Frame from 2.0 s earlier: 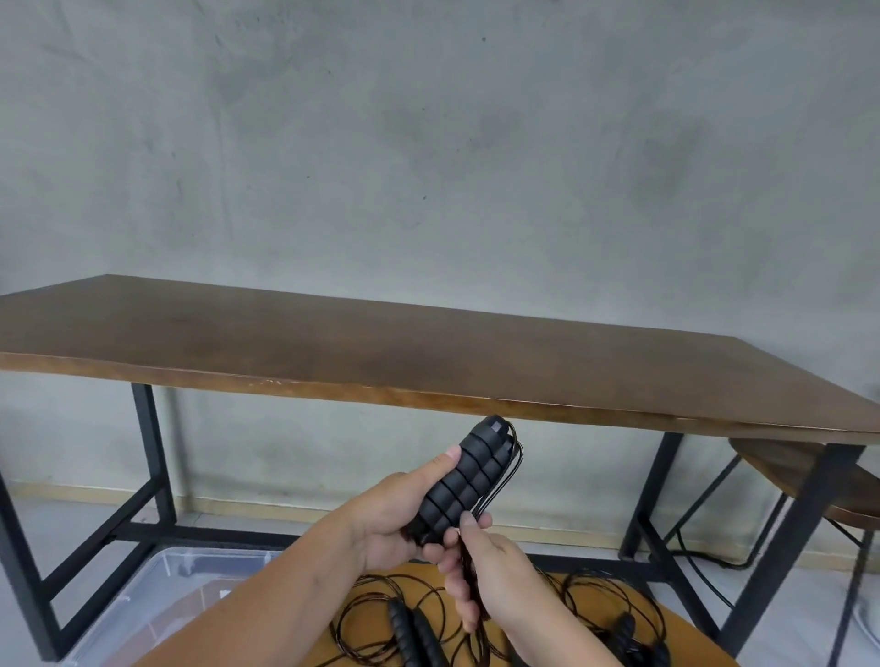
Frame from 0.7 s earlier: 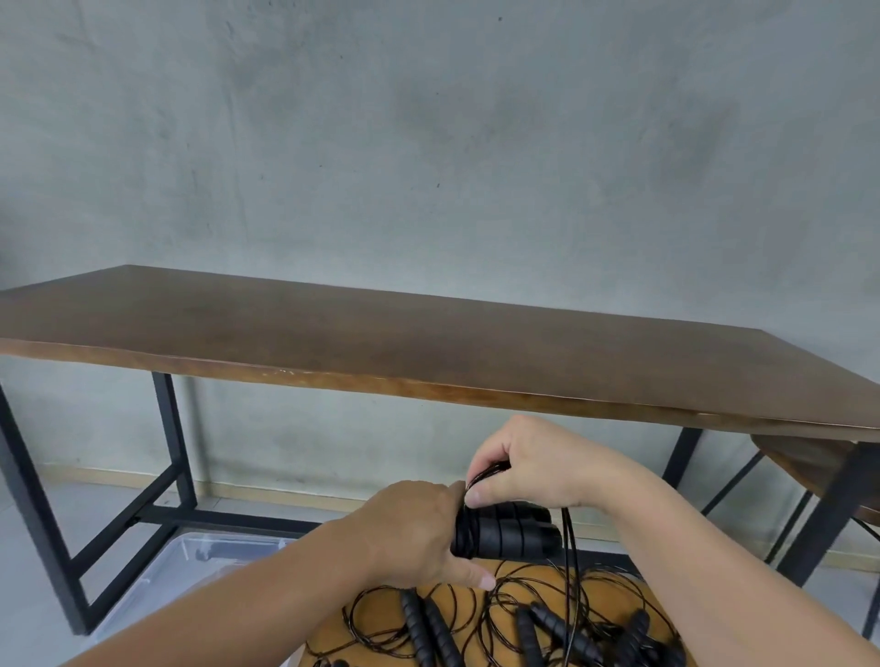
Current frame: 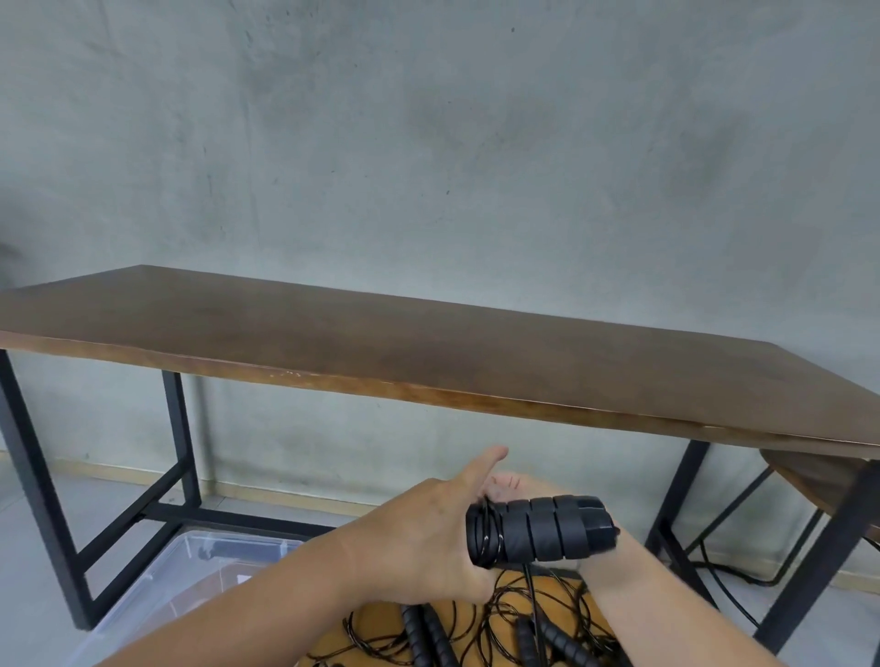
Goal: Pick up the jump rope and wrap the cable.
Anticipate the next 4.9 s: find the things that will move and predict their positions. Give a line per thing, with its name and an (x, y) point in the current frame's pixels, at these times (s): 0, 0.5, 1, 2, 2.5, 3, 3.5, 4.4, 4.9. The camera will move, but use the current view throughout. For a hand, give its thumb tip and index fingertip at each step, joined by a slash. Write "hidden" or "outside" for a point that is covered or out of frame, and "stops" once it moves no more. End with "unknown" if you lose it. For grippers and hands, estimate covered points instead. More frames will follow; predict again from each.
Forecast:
black jump rope with foam handles: (495, 534) (468, 486) (456, 499) (464, 523) (457, 482) (470, 502) (433, 478) (438, 510) (461, 535)
left hand: (497, 572)/(518, 436) (465, 515)/(464, 443) (432, 512)/(441, 476) (450, 536)/(462, 498) (449, 514)/(469, 412) (486, 541)/(493, 466) (425, 502)/(433, 445) (425, 511)/(451, 467) (443, 551)/(471, 477)
right hand: (487, 501)/(462, 498) (462, 513)/(453, 523) (452, 523)/(435, 558) (459, 485)/(472, 479) (462, 453)/(465, 473) (453, 486)/(452, 492) (445, 511)/(419, 535) (445, 500)/(452, 496) (457, 502)/(473, 488)

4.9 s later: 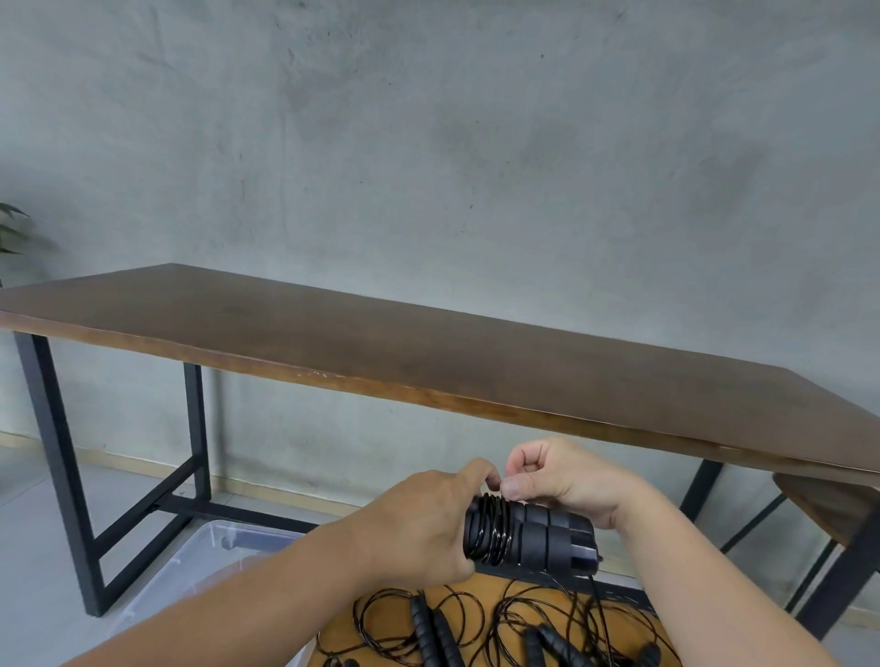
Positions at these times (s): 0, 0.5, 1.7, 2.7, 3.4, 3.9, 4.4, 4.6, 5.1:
black jump rope with foam handles: (492, 531) (481, 497) (460, 494) (487, 526) (480, 482) (466, 488) (484, 537) (483, 542) (493, 521)
left hand: (474, 546)/(502, 478) (471, 528)/(489, 444) (438, 488)/(455, 459) (463, 539)/(496, 513) (460, 497)/(486, 460) (445, 483)/(461, 453) (473, 537)/(487, 510) (469, 543)/(486, 525) (470, 543)/(513, 509)
right hand: (491, 499)/(505, 488) (492, 470)/(487, 481) (475, 527)/(484, 557) (500, 506)/(500, 498) (494, 498)/(474, 495) (485, 525)/(491, 561) (500, 534)/(516, 526) (504, 538)/(514, 528) (515, 491)/(516, 504)

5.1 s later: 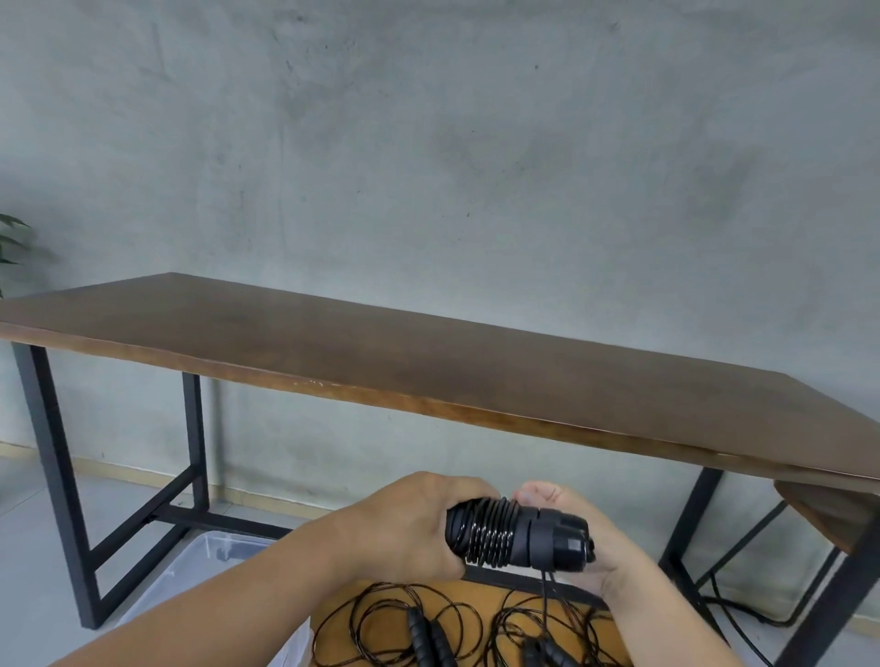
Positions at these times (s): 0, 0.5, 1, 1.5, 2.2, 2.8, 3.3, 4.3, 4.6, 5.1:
black jump rope with foam handles: (485, 532) (473, 495) (450, 489) (451, 514) (475, 535) (470, 515) (453, 494) (460, 537) (459, 559) (459, 530)
left hand: (462, 555)/(505, 520) (457, 519)/(487, 472) (431, 496)/(450, 459) (426, 512)/(450, 477) (452, 549)/(489, 520) (455, 551)/(488, 508) (437, 518)/(460, 479) (434, 534)/(464, 496) (432, 558)/(469, 535) (436, 565)/(470, 533)
right hand: (508, 501)/(508, 515) (497, 503)/(480, 517) (467, 521)/(459, 560) (482, 510)/(480, 528) (504, 518)/(503, 508) (489, 477)/(484, 496) (480, 507)/(460, 514) (494, 544)/(503, 551) (495, 547)/(502, 542) (501, 496)/(492, 507)

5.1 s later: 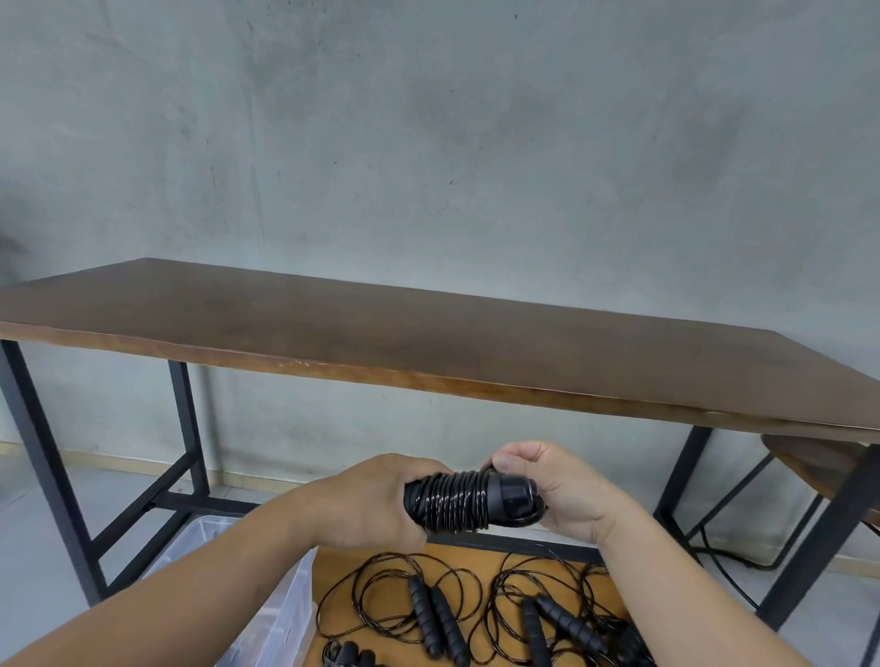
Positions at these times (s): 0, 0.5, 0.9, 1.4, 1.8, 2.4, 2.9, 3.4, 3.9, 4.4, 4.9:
black jump rope with foam handles: (447, 502) (448, 474) (438, 458) (443, 475) (441, 491) (432, 509) (443, 508) (446, 505) (455, 515) (453, 508) (455, 507)
left hand: (425, 538)/(459, 504) (436, 523)/(451, 498) (430, 503)/(441, 474) (449, 518)/(453, 486) (479, 487)/(467, 430) (460, 473)/(461, 479) (467, 461)/(474, 477) (469, 463)/(473, 472) (489, 472)/(487, 482) (482, 470)/(483, 462) (487, 476)/(485, 449)
right hand: (488, 465)/(481, 477) (494, 458)/(476, 455) (487, 453)/(460, 449) (482, 462)/(463, 453) (483, 471)/(465, 464) (464, 491)/(448, 480) (505, 471)/(489, 474) (519, 452)/(504, 439) (513, 462)/(510, 462) (511, 460)/(501, 444) (503, 456)/(503, 432)

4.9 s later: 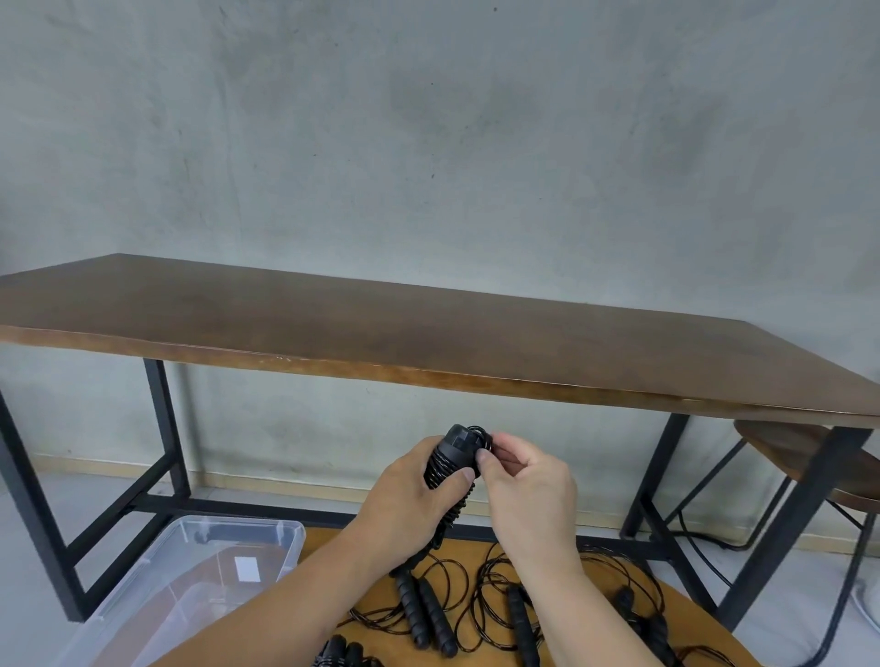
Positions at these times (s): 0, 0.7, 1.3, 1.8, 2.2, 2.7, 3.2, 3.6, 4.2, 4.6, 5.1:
black jump rope with foam handles: (439, 496) (437, 495) (437, 494) (438, 500) (439, 500) (444, 489) (447, 482) (456, 487) (451, 501) (469, 521) (459, 544)
left hand: (469, 465)/(467, 439) (467, 464)/(467, 441) (464, 459)/(464, 444) (466, 464)/(463, 448) (464, 463)/(463, 453) (466, 458)/(466, 439) (468, 472)/(461, 435) (475, 476)/(463, 438) (469, 471)/(463, 458) (490, 488)/(487, 463) (437, 525)/(447, 504)
right hand: (485, 445)/(485, 421) (484, 451)/(488, 441) (482, 444)/(499, 430) (479, 449)/(471, 428) (482, 452)/(484, 446) (474, 432)/(483, 435) (469, 468)/(482, 448) (480, 476)/(493, 462) (481, 474)/(487, 481) (517, 458)/(500, 468) (480, 510)/(472, 508)

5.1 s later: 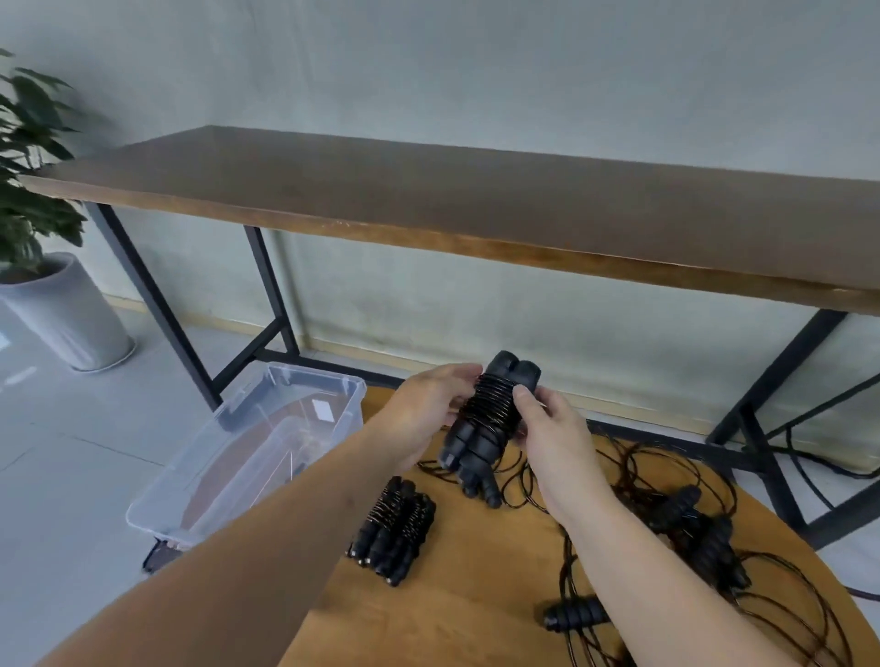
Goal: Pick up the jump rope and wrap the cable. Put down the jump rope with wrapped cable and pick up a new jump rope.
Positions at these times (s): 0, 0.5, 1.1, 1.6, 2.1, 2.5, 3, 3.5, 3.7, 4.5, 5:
black jump rope with foam handles: (490, 413) (456, 537) (440, 553) (438, 550) (448, 548) (448, 548) (448, 548) (448, 548) (448, 548) (448, 548) hidden
black jump rope with foam handles: hidden outside outside outside outside outside outside (688, 614) (665, 561) (603, 369) (520, 351)
left hand: (468, 392)/(483, 374) (440, 517)/(456, 499) (433, 548)/(446, 524) (433, 535)/(445, 515) (584, 569)/(599, 578) outside/(686, 650) outside/(684, 665) (710, 585)/(714, 583) (708, 539)/(693, 546) (636, 402)/(579, 314) (545, 375)/(523, 349)
right hand: (517, 383)/(511, 382) (472, 507)/(476, 509) (449, 534)/(458, 536) (454, 529)/(462, 538) (606, 577)/(593, 586) outside outside (702, 611)/(705, 614) (679, 560)/(677, 562) (641, 330)/(628, 337) (554, 304)/(547, 306)

